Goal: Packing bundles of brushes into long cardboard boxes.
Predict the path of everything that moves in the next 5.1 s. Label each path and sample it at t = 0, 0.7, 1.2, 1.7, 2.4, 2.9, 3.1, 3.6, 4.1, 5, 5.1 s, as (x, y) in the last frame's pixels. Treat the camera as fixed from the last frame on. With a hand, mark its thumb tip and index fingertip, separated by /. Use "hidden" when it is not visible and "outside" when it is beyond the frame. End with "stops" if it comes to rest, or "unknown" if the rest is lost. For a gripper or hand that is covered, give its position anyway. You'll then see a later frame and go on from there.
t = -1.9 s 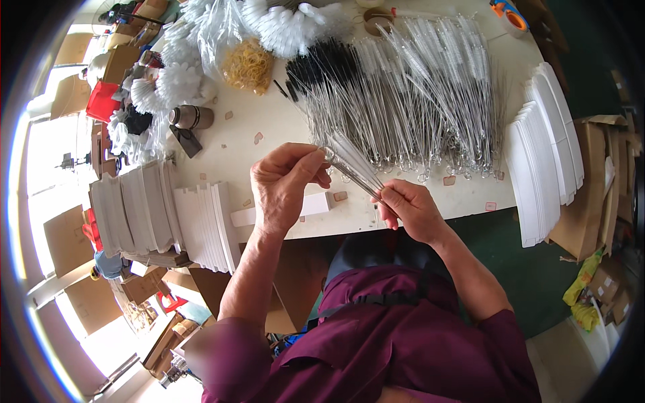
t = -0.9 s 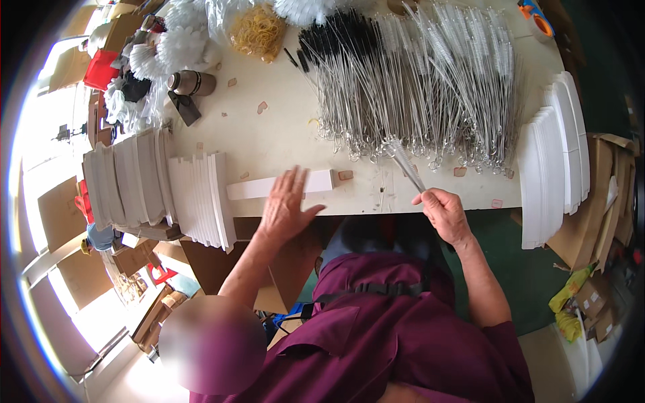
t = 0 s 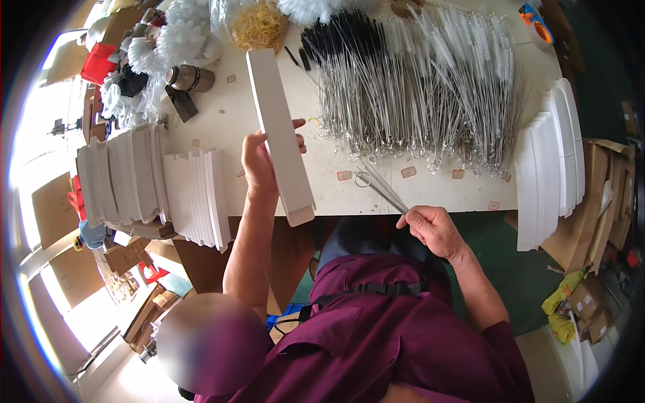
bundle of black and white wire brushes: (388, 193) (382, 205) (421, 209) (460, 214) (410, 199) (413, 194) (410, 195) (409, 200) (405, 200) hidden hidden
long white cardboard box: (280, 136) (298, 127) (342, 156) (341, 206) (355, 207) (355, 206) (356, 207) (360, 209) (356, 215) (399, 208) (400, 209)
left hand: (268, 130)/(292, 114) (299, 116)/(314, 107) (336, 152)/(357, 152) (368, 226)/(373, 198) (381, 213)/(380, 191) (379, 210)/(376, 190) unknown
right hand: (407, 214)/(402, 229) (401, 221)/(399, 234) (397, 183)/(397, 197) (387, 201)/(402, 208) (413, 172)/(419, 180) (432, 181)/(426, 182) (427, 188)/(427, 183) (422, 190)/(416, 192) (408, 197)/(410, 192) (416, 205)/(413, 194) (411, 205)/(409, 198)

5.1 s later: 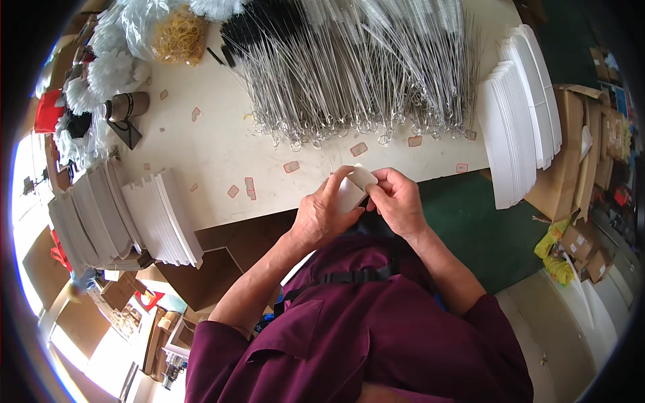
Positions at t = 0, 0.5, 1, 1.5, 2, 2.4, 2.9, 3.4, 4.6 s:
long white cardboard box: (343, 201) (346, 205) (350, 209) (346, 208) (339, 208) (234, 217) (174, 217) (185, 219) (185, 219)
long white cardboard box: hidden hidden hidden hidden hidden hidden hidden (494, 131) (341, 171)
left hand: (360, 211)/(348, 168) (363, 212)/(346, 181) (361, 215)/(347, 192) (354, 213)/(341, 190) (353, 213)/(342, 191) (240, 207)/(235, 211) (197, 200)/(190, 193) (292, 200)/(290, 189) (360, 194)/(374, 156)
right hand: (366, 186)/(363, 178) (359, 195)/(361, 199) (362, 192)/(364, 199) (350, 213)/(350, 189) (353, 204)/(351, 184) (355, 192)/(350, 190) (434, 176)/(442, 166) (492, 176)/(511, 158) (401, 194)/(405, 157)

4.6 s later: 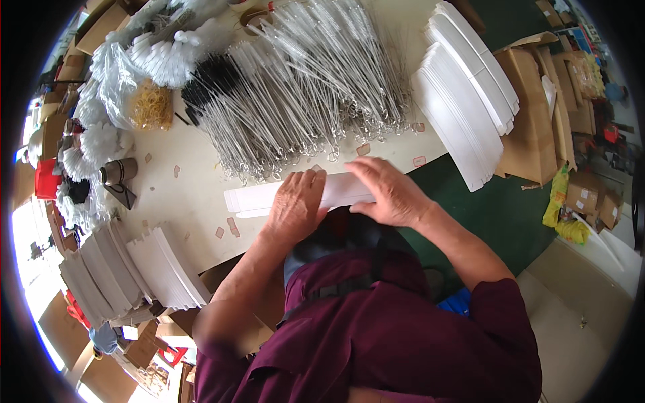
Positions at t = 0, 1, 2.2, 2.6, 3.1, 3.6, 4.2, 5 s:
long white cardboard box: (307, 194) (283, 215) (300, 218) (313, 215) (316, 220) (326, 229) (346, 222) (322, 229)
left hand: (324, 210)/(325, 172) (306, 214)/(299, 182) (314, 225)/(307, 199) (317, 229)/(308, 205) (312, 231)/(304, 223) (319, 231)/(319, 244) (294, 258)/(292, 265) (299, 239)/(290, 249)
right hand: (359, 201)/(350, 165) (334, 192)/(339, 182) (335, 218)/(325, 188) (325, 223)/(321, 196) (327, 218)/(332, 206) (311, 209)/(329, 213) (349, 185)/(367, 193) (347, 167)/(369, 175)

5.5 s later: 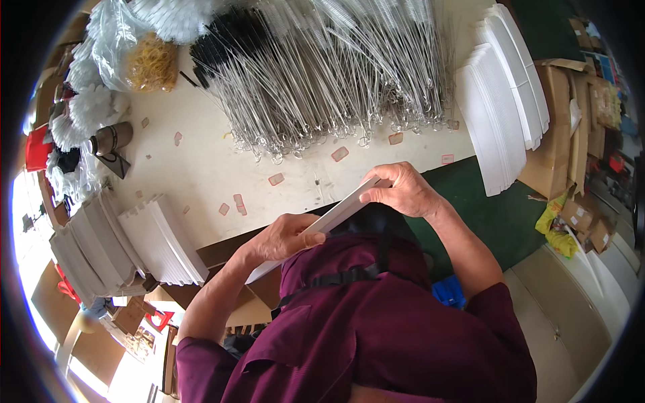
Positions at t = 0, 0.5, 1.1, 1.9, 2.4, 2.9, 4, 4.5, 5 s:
long white cardboard box: (324, 224) (308, 216) (326, 218) (332, 219) (337, 220) (338, 223) (313, 221) (227, 218) (224, 204)
left hand: (324, 235)/(324, 233) (338, 209)/(320, 177) (345, 222)/(335, 187) (348, 218)/(329, 188) (351, 220)/(332, 197) (351, 224)/(333, 201) (332, 218)/(316, 196) (230, 186)/(209, 186) (229, 184)/(210, 168)
right hand: (361, 199)/(361, 189) (355, 199)/(355, 176) (347, 211)/(348, 210) (346, 209)/(344, 197) (345, 201)/(350, 203) (345, 203)/(351, 209) (327, 216)/(323, 196) (378, 178)/(380, 170) (442, 132)/(454, 122)

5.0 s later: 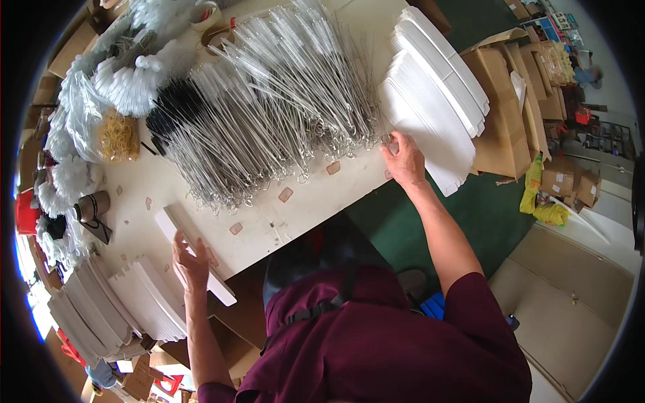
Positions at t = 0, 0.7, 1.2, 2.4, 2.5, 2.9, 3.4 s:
small bunch of white wire brushes: hidden (378, 106) (370, 99) (369, 92) (370, 91) (365, 93) (360, 97)
left hand: (197, 240)/(178, 228) (304, 198)/(299, 185) (370, 139)/(368, 130) (369, 142)/(365, 138) (368, 144)/(366, 141) (366, 157)/(368, 149) (339, 178)/(338, 172)
right hand: (382, 148)/(393, 134) (382, 131)/(379, 140) (375, 130)/(365, 143) (368, 121)/(364, 136) (364, 119)/(358, 132) (362, 99)/(348, 101) (355, 98)/(341, 101)

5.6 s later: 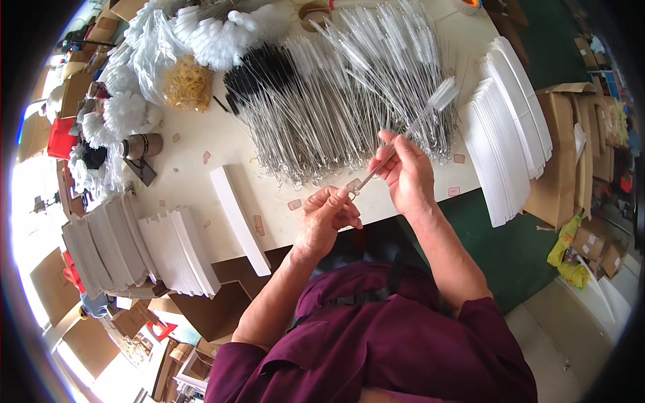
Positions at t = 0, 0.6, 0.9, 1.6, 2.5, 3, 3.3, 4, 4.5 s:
small bunch of white wire brushes: (401, 139) (406, 148) (403, 156) (391, 214) (428, 211) (429, 210) (425, 195) (392, 195) (376, 194)
left hand: (339, 187)/(348, 205) (360, 220)/(366, 224) (368, 218)/(367, 205) (349, 227)/(350, 229) (372, 179)/(366, 174) (370, 185)/(365, 186) (360, 192)/(360, 181) (285, 171)/(282, 170) (268, 164)/(261, 164)
right hand: (399, 137)/(380, 134) (407, 140)/(391, 140) (405, 150)/(387, 153) (399, 209)/(407, 206) (421, 202)/(415, 206) (421, 191)/(413, 189) (417, 181)/(408, 184) (382, 186)/(377, 189) (366, 187)/(362, 191)

